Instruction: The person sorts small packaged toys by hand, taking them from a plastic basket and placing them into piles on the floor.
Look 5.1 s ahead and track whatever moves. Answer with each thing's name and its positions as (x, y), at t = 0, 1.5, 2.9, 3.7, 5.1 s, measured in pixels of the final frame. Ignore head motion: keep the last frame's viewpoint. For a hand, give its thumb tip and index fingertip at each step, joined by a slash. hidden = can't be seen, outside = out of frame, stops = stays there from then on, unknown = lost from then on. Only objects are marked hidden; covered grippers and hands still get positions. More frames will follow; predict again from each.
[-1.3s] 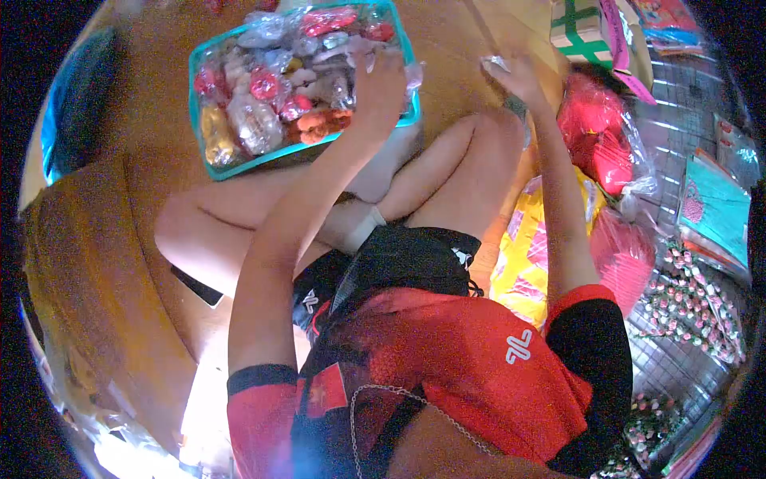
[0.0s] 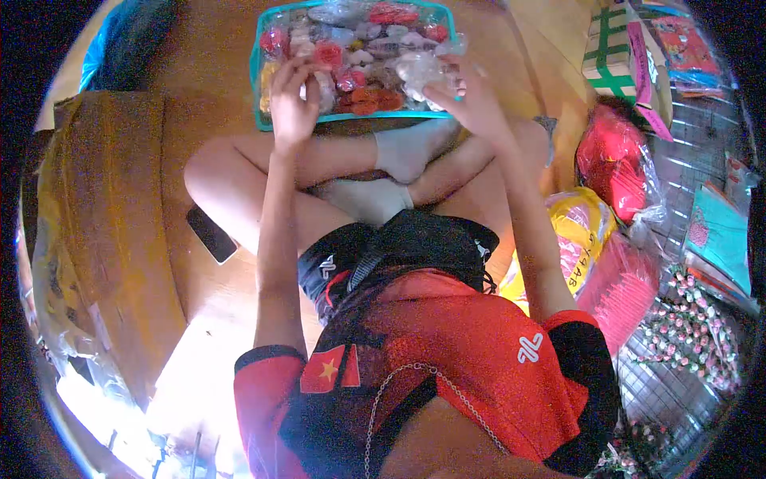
cream fluffy item in clear bag: (423, 74) (416, 97) stops
red toy packet: hidden outside outside (374, 58) (365, 60)
left hand: (311, 79)/(317, 67) (397, 97)/(401, 89) outside (379, 64)/(372, 37) (287, 24)/(265, 1)
right hand: (426, 90)/(444, 59) (448, 78)/(443, 61) (483, 61)/(482, 56) (485, 63)/(481, 58) outside

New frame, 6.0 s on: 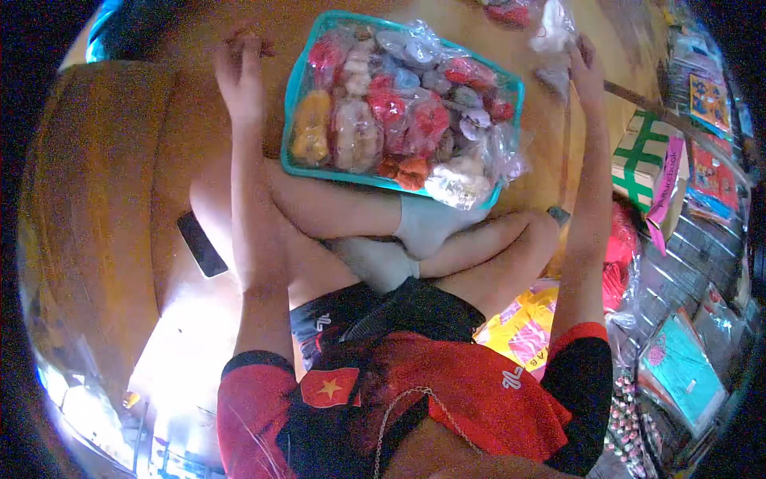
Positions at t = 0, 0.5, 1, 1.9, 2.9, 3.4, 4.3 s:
whitish toy packet: (552, 28) (359, 70) (359, 68) (348, 80) (361, 85) (354, 82) (355, 87)
beige toy packet: outside outside outside outside outside outside (412, 79)
left hand: (252, 38)/(247, 26) (301, 64)/(303, 46) (327, 129)/(311, 78) (335, 123)/(298, 69) (342, 84)/(340, 77) (341, 80)/(341, 69) (349, 82)/(342, 67)
right hand: (562, 44)/(566, 28) (365, 60)/(349, 46) (371, 77)/(354, 48) (368, 80)/(350, 58) outside outside (444, 93)/(431, 66)

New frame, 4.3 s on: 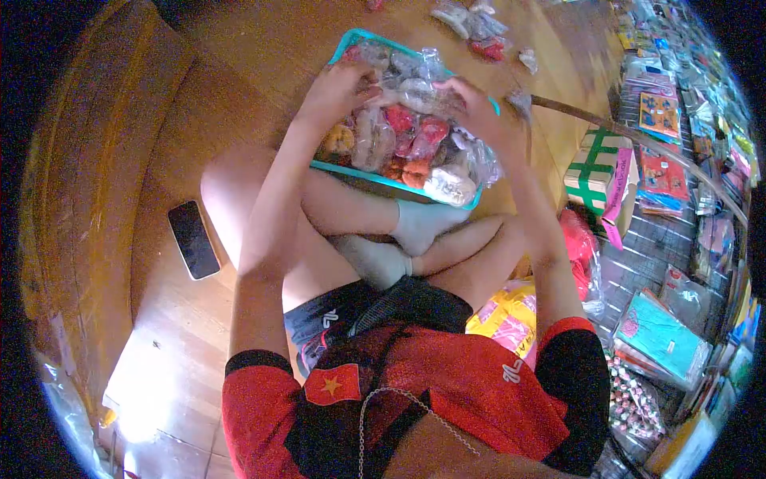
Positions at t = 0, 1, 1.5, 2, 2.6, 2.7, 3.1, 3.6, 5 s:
whitish toy packet: (377, 96) (362, 88) stops
beige toy packet: (420, 96) (441, 104) stops
lavender toy packet: (519, 103) (519, 103) (519, 103) (517, 101) (495, 119) (493, 118) (479, 118) (472, 116) (478, 122)
left hand: (377, 90)/(370, 77) (414, 98)/(424, 87) (414, 100)/(426, 87) (417, 102)/(429, 85) (416, 101)/(427, 86) (416, 101)/(426, 87) (421, 103)/(426, 89) (443, 112)/(457, 85) outside
right hand: (446, 108)/(439, 86) (457, 109)/(461, 82) (531, 107)/(539, 105) (513, 104)/(526, 98) (499, 127)/(511, 98) (493, 133)/(501, 104) (477, 129)/(482, 110) (474, 131)/(475, 110) (539, 136)/(545, 122)

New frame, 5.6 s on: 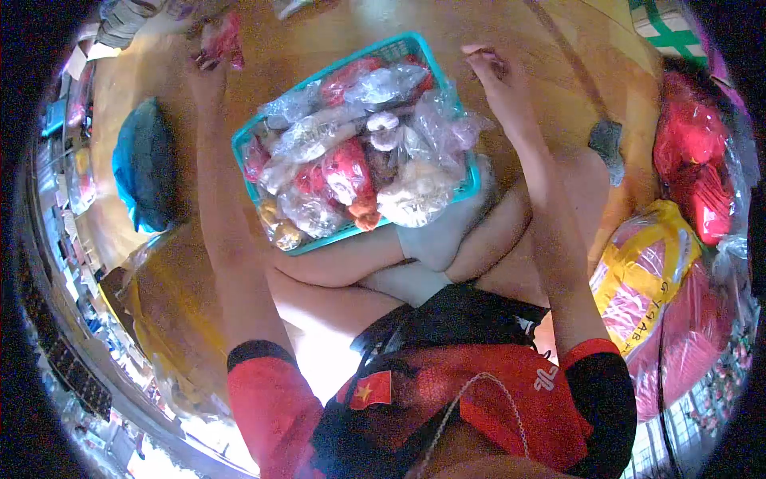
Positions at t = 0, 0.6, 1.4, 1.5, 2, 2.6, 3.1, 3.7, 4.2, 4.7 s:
red toy packet: (223, 41) (379, 48) (390, 52) (393, 54) (392, 54) (359, 66) stops
white toy packet: (291, 5) (291, 5) (291, 5) (291, 5) (291, 5) outside (308, 11) (422, 130) (418, 110) (409, 99)
left hand: (226, 52)/(220, 45) (370, 62)/(384, 29) (382, 90)/(409, 28) (387, 97)/(412, 33) (393, 103)/(399, 50) (293, 0)/outside (308, 13)/(291, 9) (398, 150)/(393, 111) (391, 128)/(397, 91) (386, 114)/(388, 79)
right hand: (471, 57)/(465, 53) (471, 59)/(463, 56) (462, 53)/(455, 48) (462, 53)/(455, 48) (464, 67)/(458, 63) (463, 37)/(455, 34) (459, 41)/(454, 38) (467, 58)/(461, 51) (469, 61)/(463, 57) (465, 61)/(456, 54)

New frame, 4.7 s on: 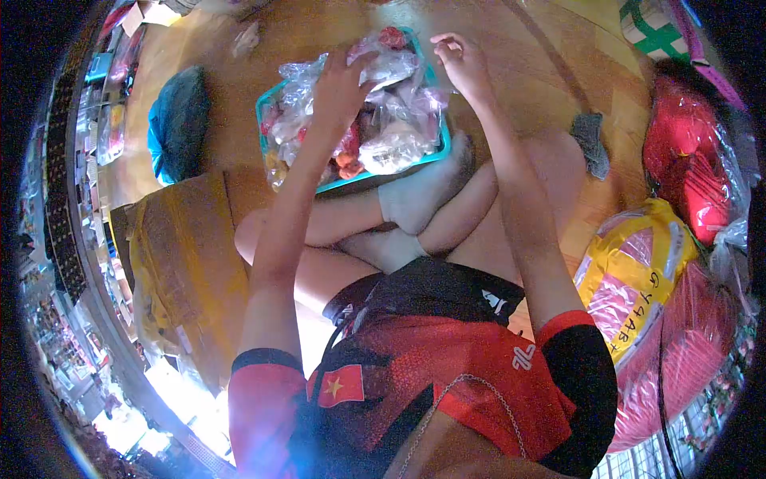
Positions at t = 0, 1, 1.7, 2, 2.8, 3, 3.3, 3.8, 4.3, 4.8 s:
red toy in clear bag: outside outside outside outside outside outside outside (235, 82) (257, 183) (242, 139)
left hand: (372, 79)/(375, 52) (380, 75)/(391, 51) (397, 77)/(408, 52) (401, 76)/(410, 65) outside outside outside (237, 107)/(223, 92) (257, 186)/(249, 167) (246, 147)/(241, 137)
right hand: (438, 44)/(433, 40) (421, 54)/(417, 48) (416, 65)/(417, 46) (424, 63)/(425, 45) (434, 50)/(434, 38) (436, 46)/(435, 36) (438, 47)/(436, 40) (409, 42)/(409, 27) (284, 176)/(270, 153) (267, 118)/(250, 113)

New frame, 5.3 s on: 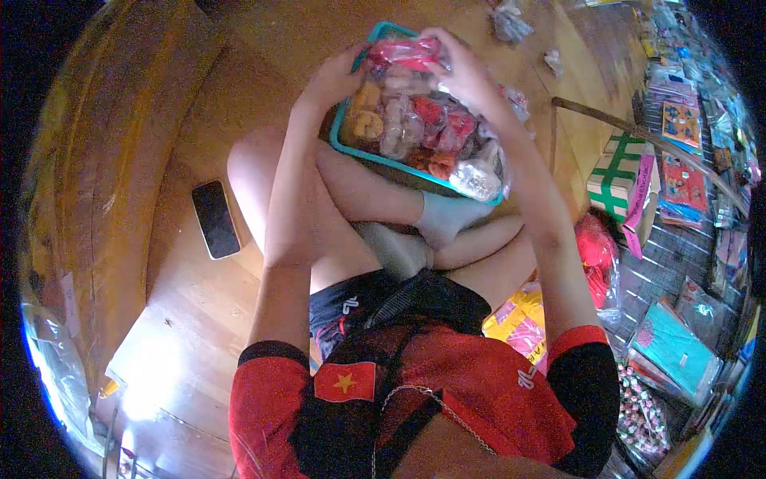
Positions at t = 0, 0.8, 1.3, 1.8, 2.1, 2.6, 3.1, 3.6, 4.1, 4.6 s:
red toy in clear bag: (405, 54) (410, 91) (411, 87) (408, 97) (408, 102) (405, 96) (417, 95) stops
left hand: (373, 63)/(371, 48) (369, 97)/(377, 67) (397, 108)/(367, 61) unknown
right hand: (427, 64)/(426, 37) (434, 98)/(422, 73) (433, 96)/(424, 69) (439, 102)/(423, 79) (441, 106)/(421, 87) (430, 103)/(417, 89) (434, 98)/(424, 84) (423, 101)/(427, 86) (431, 93)/(436, 66) (465, 97)/(469, 80)

